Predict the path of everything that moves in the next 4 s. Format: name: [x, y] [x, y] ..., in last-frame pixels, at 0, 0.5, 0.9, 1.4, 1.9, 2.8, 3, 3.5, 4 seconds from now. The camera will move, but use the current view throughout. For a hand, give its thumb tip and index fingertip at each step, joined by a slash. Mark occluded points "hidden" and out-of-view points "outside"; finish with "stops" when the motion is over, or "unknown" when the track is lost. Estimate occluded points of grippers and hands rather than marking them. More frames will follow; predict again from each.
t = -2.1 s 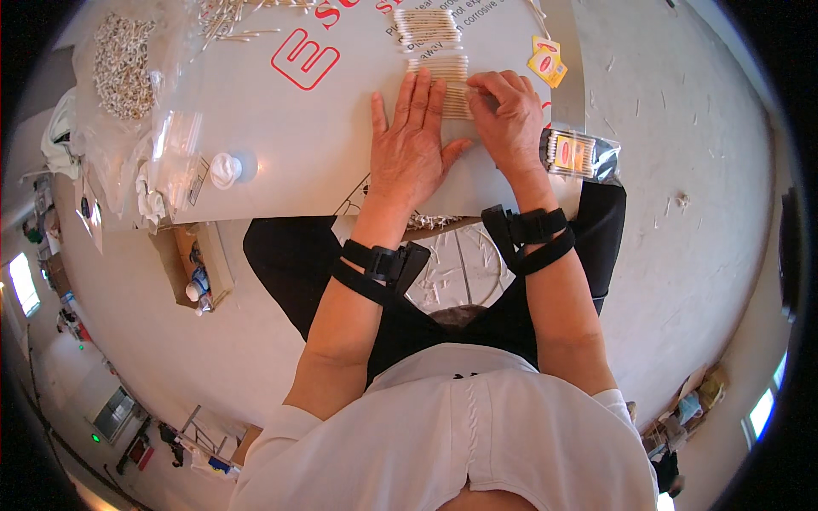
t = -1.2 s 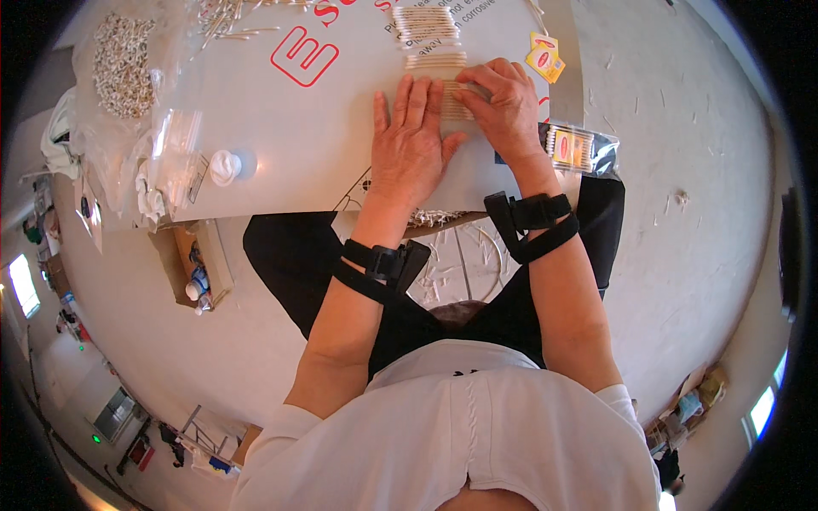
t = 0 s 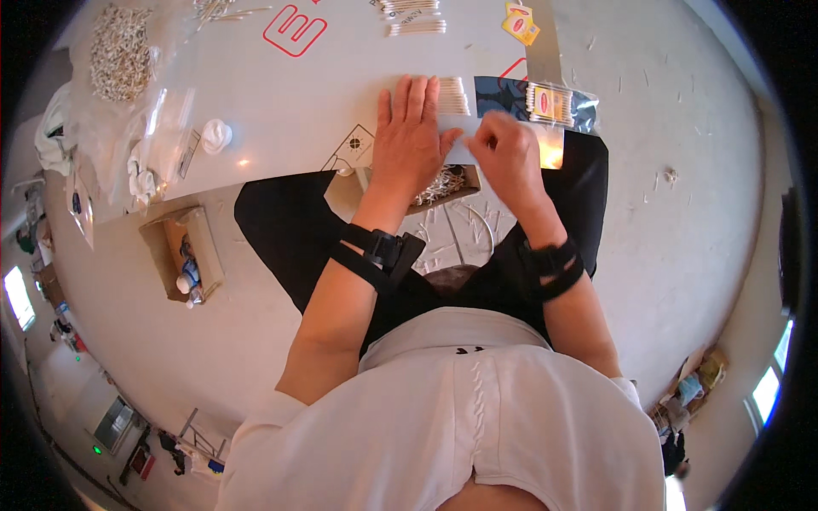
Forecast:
row of cotton swabs: [440, 97] [439, 97] [439, 99] [489, 98] [491, 98] [492, 100] [502, 98] [507, 96] [509, 100]
flat dark metal strip: [515, 100] [515, 100] [515, 100] [515, 100] [515, 100] [515, 100] [515, 100] [515, 100] [533, 103]
left hand: [456, 133]/[432, 79] [450, 124]/[429, 77] [392, 66]/[392, 46] [458, 60]/[458, 41] [488, 115]/[487, 68] [493, 128]/[484, 76] [512, 132]/[502, 78] [520, 126]/[515, 76] [514, 88]/[492, 49]
right hand: [473, 139]/[476, 136] [507, 71]/[489, 55] [485, 66]/[468, 48] [530, 73]/[514, 53] [525, 109]/[545, 71] [515, 127]/[551, 80] [515, 128]/[551, 80] unknown

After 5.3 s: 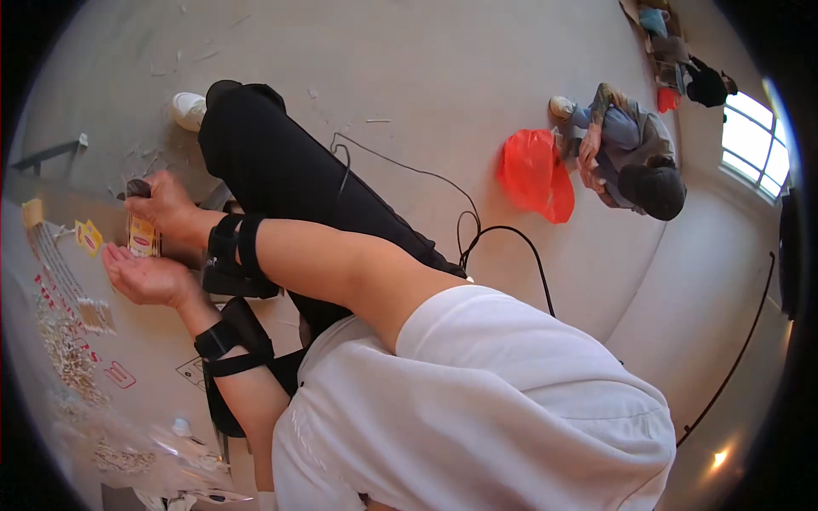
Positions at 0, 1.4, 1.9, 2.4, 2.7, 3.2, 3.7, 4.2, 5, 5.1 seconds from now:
row of cotton swabs: [95, 314] [101, 311] [111, 304] [128, 309] [129, 310] [133, 321] [132, 318] [135, 311] stops
flat dark metal strip: [143, 236] [144, 268] stops
left hand: [112, 266]/[104, 250] [111, 311]/[95, 310] [114, 302]/[105, 302] [147, 291]/[116, 303] [155, 292]/[117, 306] [150, 318]/[122, 334] unknown
right hand: [128, 206]/[141, 211] [144, 291]/[144, 286] [143, 299]/[146, 295] [145, 292]/[148, 289] [148, 283]/[149, 280] [140, 285]/[134, 276] [111, 300]/[101, 283] [145, 283]/[132, 276] stops

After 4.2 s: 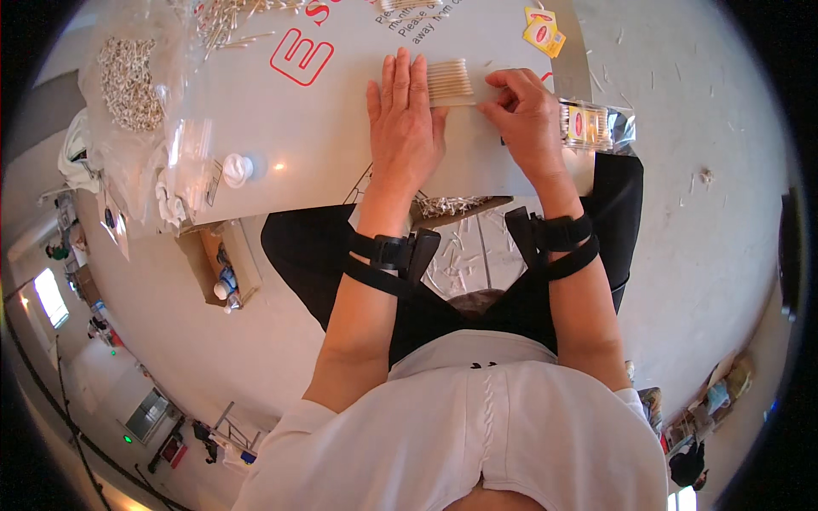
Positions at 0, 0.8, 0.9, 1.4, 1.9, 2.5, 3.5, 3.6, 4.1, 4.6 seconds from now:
left hand: [439, 108]/[424, 59] [417, 42]/[417, 38] [419, 53]/[422, 51] [450, 102]/[430, 53] [447, 107]/[429, 60] unknown
right hand: [487, 101]/[492, 82] [490, 96]/[497, 85] [491, 99]/[497, 87] [491, 109]/[497, 92] [482, 100]/[488, 93] [481, 106]/[478, 94] [479, 108]/[477, 96] [478, 108]/[478, 95] stops

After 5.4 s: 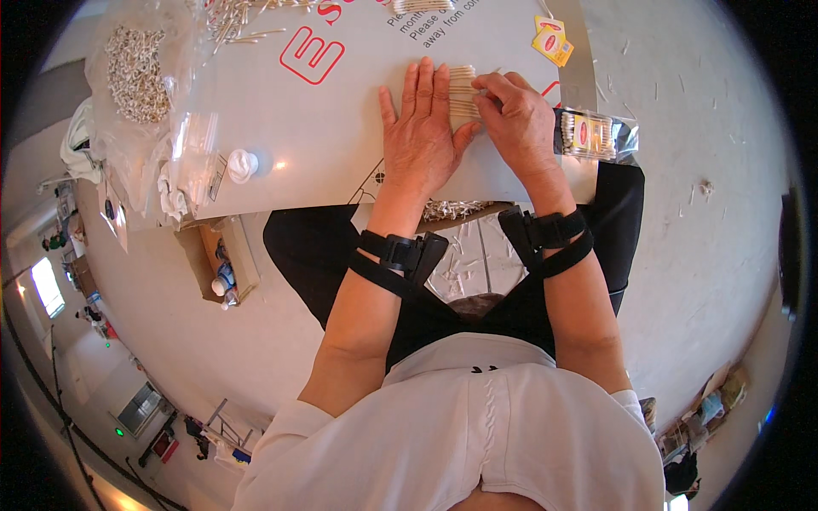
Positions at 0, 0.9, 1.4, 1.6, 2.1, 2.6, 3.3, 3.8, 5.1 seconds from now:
right hand: [482, 96]/[479, 84] [486, 110]/[488, 101] [491, 111]/[489, 105] [489, 112]/[487, 109] [490, 107]/[488, 101] [491, 101]/[483, 87] [484, 86]/[476, 74] [483, 87]/[476, 79] [489, 115]/[487, 110]

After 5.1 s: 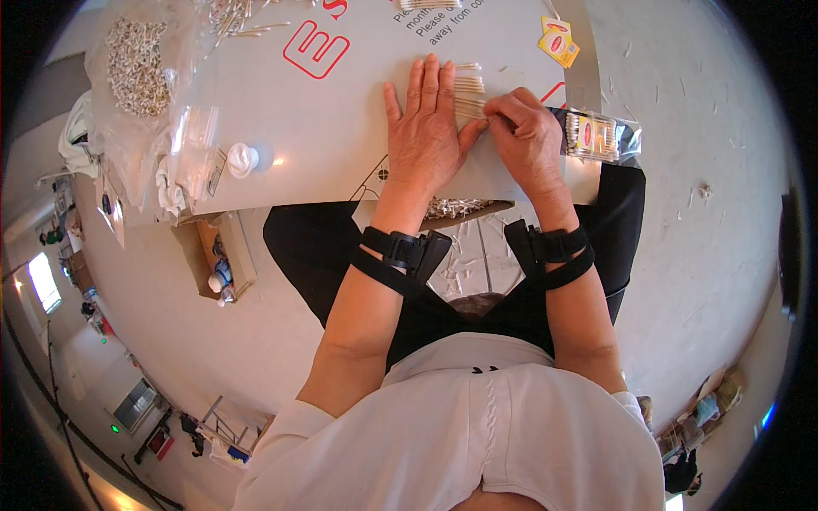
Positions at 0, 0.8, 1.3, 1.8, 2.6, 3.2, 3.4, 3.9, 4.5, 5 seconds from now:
row of cotton swabs: [455, 92] [455, 91] [455, 91] [455, 94] [456, 99] [456, 107] [467, 108] [532, 127] [524, 124] [528, 122]
right hand: [493, 114]/[491, 109] [494, 104]/[487, 89] [492, 101]/[487, 87] [467, 16]/[466, 15] [466, 42]/[473, 43] [510, 69]/[496, 48] [500, 75]/[488, 53] [575, 97]/[558, 72] [538, 142]/[544, 92] [561, 160]/[600, 108]

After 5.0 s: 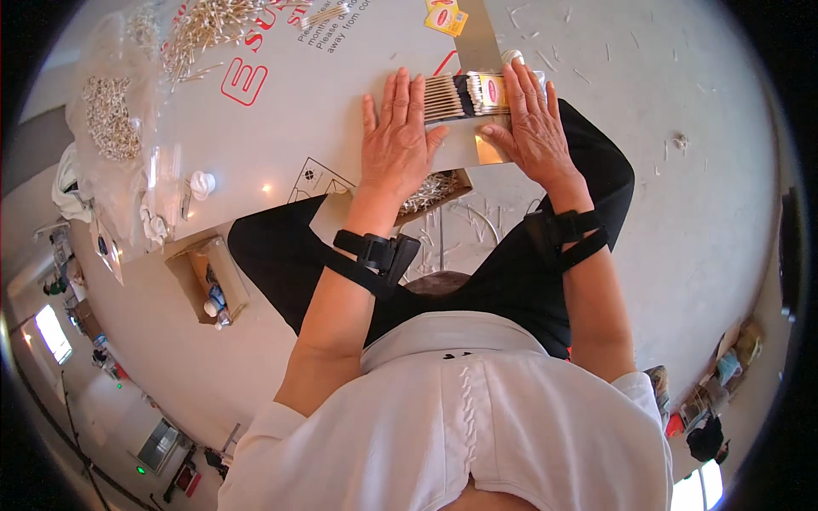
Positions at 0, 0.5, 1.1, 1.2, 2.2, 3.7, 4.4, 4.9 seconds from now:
row of cotton swabs: [438, 98] [458, 96] [460, 92] [459, 93] [457, 98] hidden hidden hidden
left hand: [444, 128]/[417, 77] [476, 127]/[454, 74] [482, 125]/[459, 73] [481, 124]/[459, 73] [439, 82]/[416, 54] [448, 66]/[441, 40] [398, 115]/[396, 97] [267, 37]/[268, 26]

